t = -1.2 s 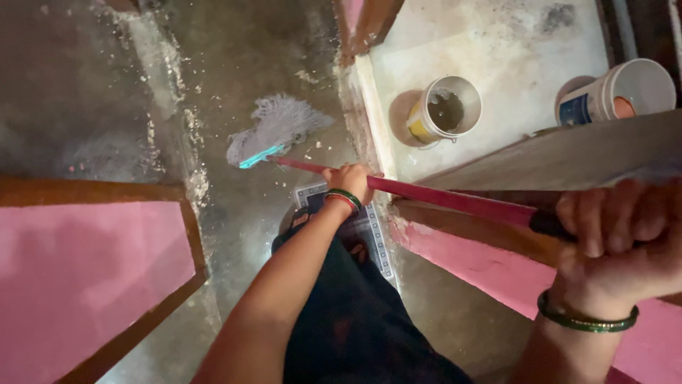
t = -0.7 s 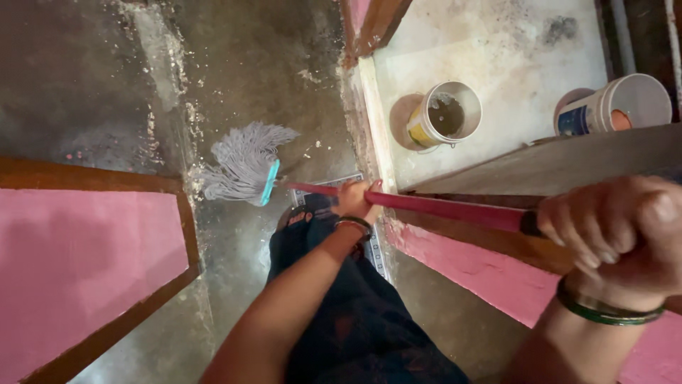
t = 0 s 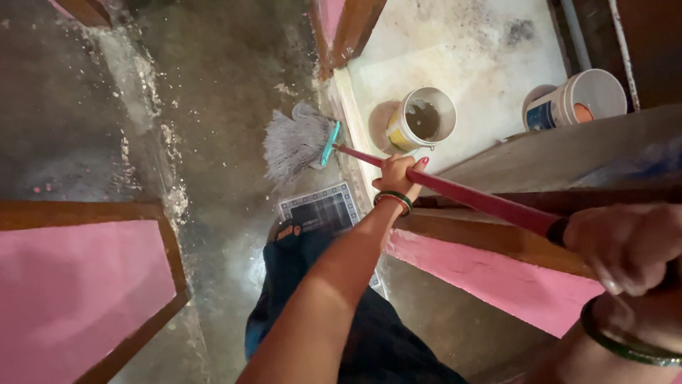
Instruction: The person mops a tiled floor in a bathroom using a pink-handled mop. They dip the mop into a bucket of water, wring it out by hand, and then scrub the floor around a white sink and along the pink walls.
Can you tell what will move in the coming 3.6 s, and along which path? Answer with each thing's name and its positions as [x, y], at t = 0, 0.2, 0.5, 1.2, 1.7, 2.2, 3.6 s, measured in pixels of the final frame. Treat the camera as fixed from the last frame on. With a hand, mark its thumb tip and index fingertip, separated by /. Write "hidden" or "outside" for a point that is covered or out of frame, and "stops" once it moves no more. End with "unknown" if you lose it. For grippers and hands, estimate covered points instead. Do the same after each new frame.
pink-handled string mop: [413, 176] [416, 171] [417, 153] [316, 81] [270, 93] [238, 76] outside
left hand: [426, 162]/[413, 174] [430, 161]/[417, 173] [427, 140]/[418, 151] [334, 70]/[328, 81] [302, 88]/[294, 86] [244, 26]/[259, 58] outside
right hand: [665, 257]/[644, 280] outside/[658, 260] [680, 207]/[635, 167] [371, 114]/[361, 117] [311, 111]/[306, 121] [310, 105]/[291, 107] [470, 25]/[461, 27]

